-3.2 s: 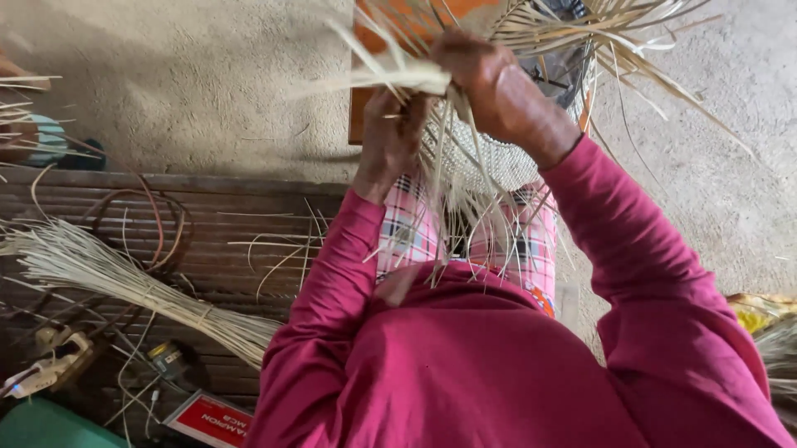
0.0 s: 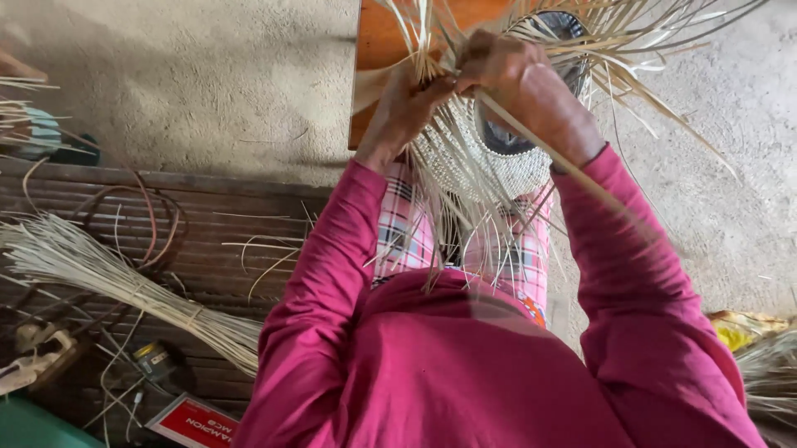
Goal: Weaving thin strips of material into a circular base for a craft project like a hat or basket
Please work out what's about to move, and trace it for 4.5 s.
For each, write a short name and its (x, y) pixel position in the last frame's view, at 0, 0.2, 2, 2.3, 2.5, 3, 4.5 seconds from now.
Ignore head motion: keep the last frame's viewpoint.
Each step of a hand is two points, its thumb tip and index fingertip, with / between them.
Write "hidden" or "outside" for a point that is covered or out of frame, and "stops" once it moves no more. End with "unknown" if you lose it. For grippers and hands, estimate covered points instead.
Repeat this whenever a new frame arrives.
left hand: (457, 83)/(449, 69) (446, 81)/(446, 91) (454, 75)/(452, 78) (435, 58)/(437, 50) (459, 73)/(460, 65) (454, 69)/(456, 61) (442, 81)/(440, 69)
right hand: (460, 69)/(461, 80) (454, 54)/(452, 64) (464, 59)/(464, 70) (457, 41)/(471, 56) (470, 55)/(475, 65) (464, 85)/(467, 102) (542, 228)/(538, 227)

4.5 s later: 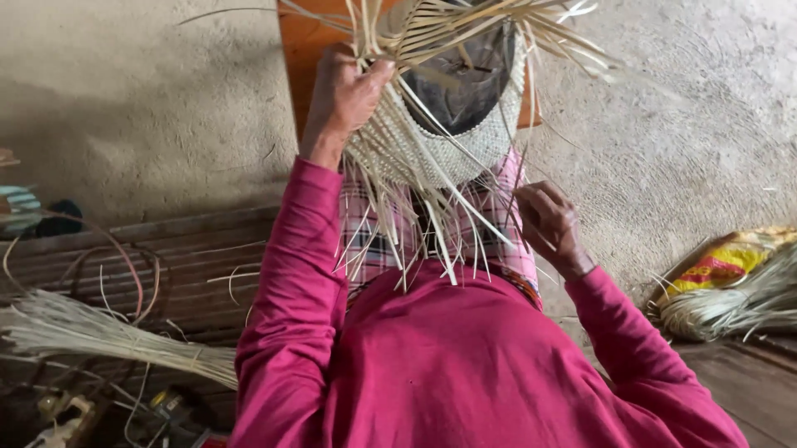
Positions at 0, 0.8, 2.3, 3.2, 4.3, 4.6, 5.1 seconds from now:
partly woven straw basket on a dark round form: (438, 93) (451, 89) (416, 101) (421, 108) (424, 99) (439, 97) (432, 93)
left hand: (386, 67)/(381, 55) (407, 55)/(391, 67) (316, 101)/(318, 135) (358, 129)/(355, 146) (347, 132)/(351, 139) (351, 134)/(352, 137) (352, 136)/(354, 146)
right hand: (518, 195)/(514, 195) (527, 216)/(520, 222) (356, 109)/(340, 116) (356, 89)/(360, 97) outside/(469, 5) outside (400, 86)/(432, 100)

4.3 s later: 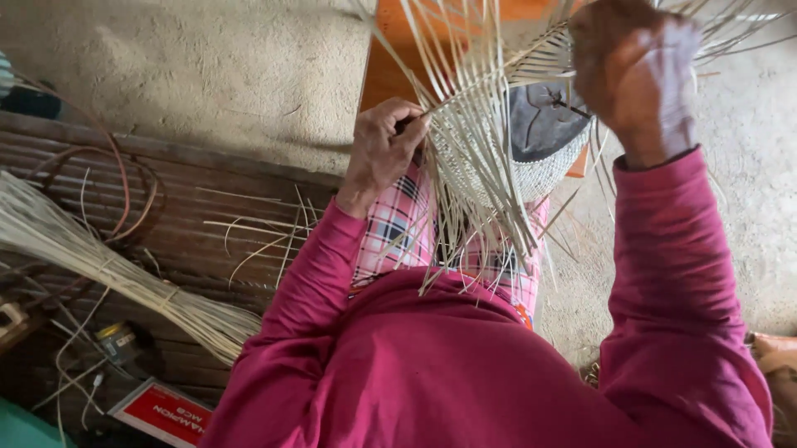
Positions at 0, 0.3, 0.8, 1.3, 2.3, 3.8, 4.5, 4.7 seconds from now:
left hand: (425, 119)/(424, 127) (427, 122)/(424, 125) (432, 125)/(428, 135) (427, 127)/(426, 130) (437, 131)/(433, 114) (440, 111)/(453, 96) (439, 107)/(438, 109) (444, 99)/(437, 124)
right hand: (584, 10)/(588, 46) outside (495, 95)/(521, 119) (477, 116)/(463, 95) (448, 90)/(438, 92) (451, 76)/(462, 83) (452, 81)/(456, 70) (458, 95)/(463, 103)

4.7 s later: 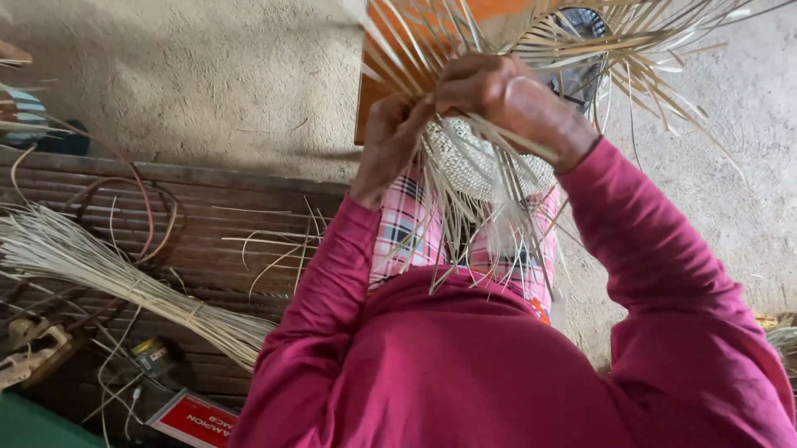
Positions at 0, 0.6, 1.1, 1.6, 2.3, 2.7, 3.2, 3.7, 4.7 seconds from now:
partly woven straw basket on a dark round form: (511, 109) (509, 107) (514, 108) (513, 110) (514, 109) (518, 111) (510, 109) (512, 109) (523, 147)
left hand: (427, 103)/(423, 129) (428, 95)/(437, 108) (438, 97)/(439, 110) (439, 96)/(449, 84) (445, 86)/(442, 102) (454, 88)/(463, 61) (443, 81)/(437, 95) (435, 84)/(451, 73) (426, 81)/(463, 57)
right hand: (440, 98)/(445, 106) (441, 94)/(443, 102) (442, 89)/(442, 82) (448, 79)/(450, 67) (454, 77)/(453, 77) (466, 50)/(456, 57) (471, 65)/(469, 68) (476, 115)/(475, 129) (551, 269)/(541, 262)

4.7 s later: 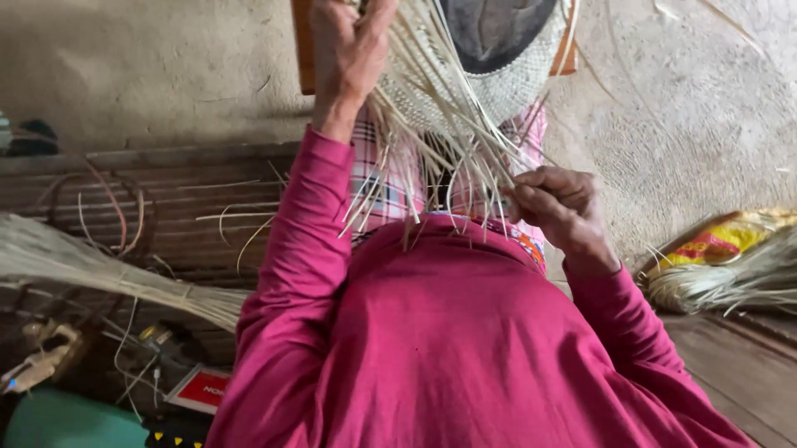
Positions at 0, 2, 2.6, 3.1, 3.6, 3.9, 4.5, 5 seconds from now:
partly woven straw basket on a dark round form: (473, 56) (315, 97) (315, 97) (315, 97) (315, 97) (315, 97) (392, 39) (387, 42)
single thin straw strip: hidden (208, 333) (241, 297) (198, 331) (12, 280) outside (187, 113) (124, 95)
left hand: (361, 4)/outside (252, 269)/(253, 271) (292, 284)/(292, 287) (269, 328)/(274, 324) (217, 254)/(219, 247) (260, 152)/(258, 146) (271, 124)/(277, 123) (255, 92)/(268, 103)
right hand: (523, 192)/(511, 187) (251, 293)/(252, 289) (461, 187)/(436, 161) (369, 198)/(369, 191) (370, 207)/(361, 194) (313, 138)/(311, 127) outside/(339, 14) outside

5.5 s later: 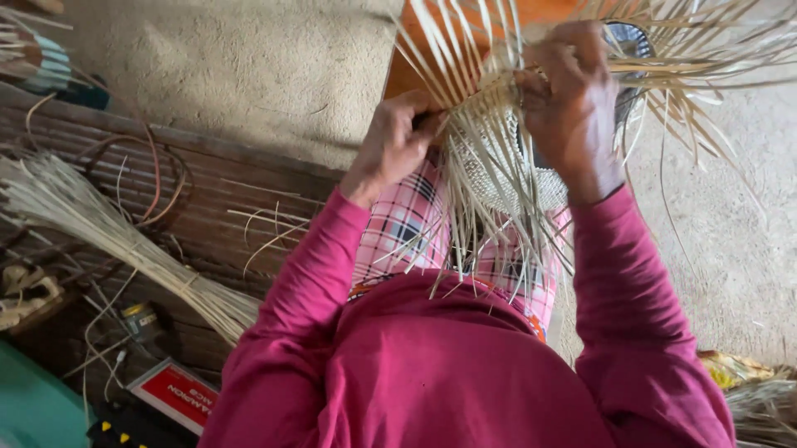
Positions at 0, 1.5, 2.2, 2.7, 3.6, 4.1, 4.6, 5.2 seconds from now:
left hand: (443, 122)/(446, 125) (439, 120)/(432, 133) (442, 124)/(432, 133) (444, 121)/(447, 131) (446, 107)/(445, 124) (454, 108)/(455, 115) (459, 110)/(466, 100) (463, 105)/(464, 87)
right hand: (529, 62)/(529, 69) (463, 84)/(461, 97) (447, 109)/(434, 102) (463, 105)/(460, 117) (460, 106)/(466, 108) (459, 89)/(470, 91) (462, 84)/(471, 84) (471, 69)/(472, 72)

